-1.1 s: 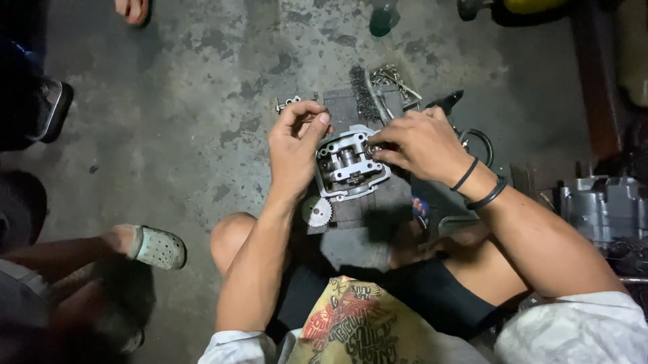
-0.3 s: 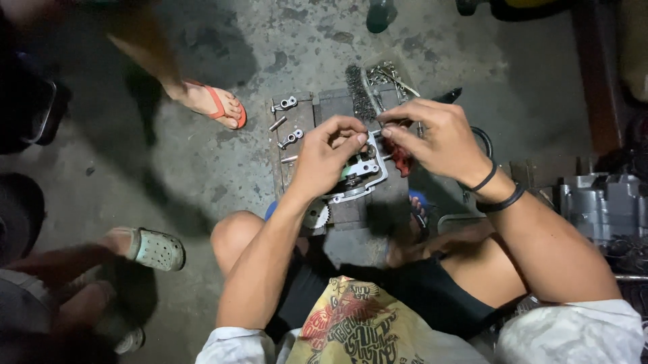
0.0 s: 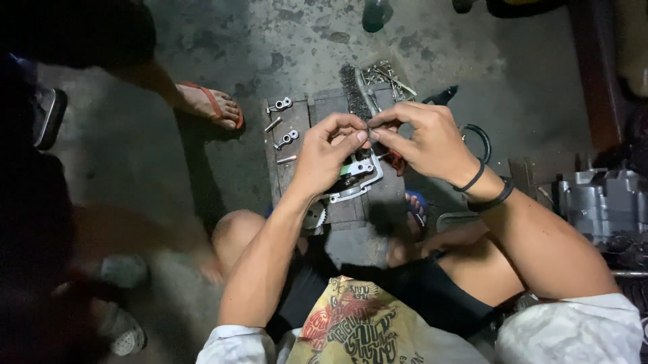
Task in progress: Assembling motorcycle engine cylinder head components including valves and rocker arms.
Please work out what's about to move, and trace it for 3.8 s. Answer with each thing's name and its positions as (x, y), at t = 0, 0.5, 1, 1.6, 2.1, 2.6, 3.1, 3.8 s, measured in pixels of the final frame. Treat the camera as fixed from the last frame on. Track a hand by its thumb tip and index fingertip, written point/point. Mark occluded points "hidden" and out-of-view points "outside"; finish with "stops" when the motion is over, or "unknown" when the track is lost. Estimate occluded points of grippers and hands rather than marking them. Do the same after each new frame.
small metal valve keeper: (368, 128) (371, 132) (370, 142) (365, 149) (365, 151) (363, 150) (363, 149) (362, 133)
left hand: (366, 135)/(364, 123) (346, 127)/(334, 106) (326, 126)/(313, 109) (330, 129)/(322, 113) (333, 133)/(329, 119) (329, 135)/(324, 122) (331, 137)/(327, 124) (354, 136)/(351, 121)
right hand: (375, 132)/(371, 123) (380, 131)/(382, 125) (377, 142)/(373, 138) (372, 150)/(371, 147) (372, 152)/(370, 148) (369, 153)/(370, 146) (369, 150)/(367, 142) (365, 137)/(363, 125)

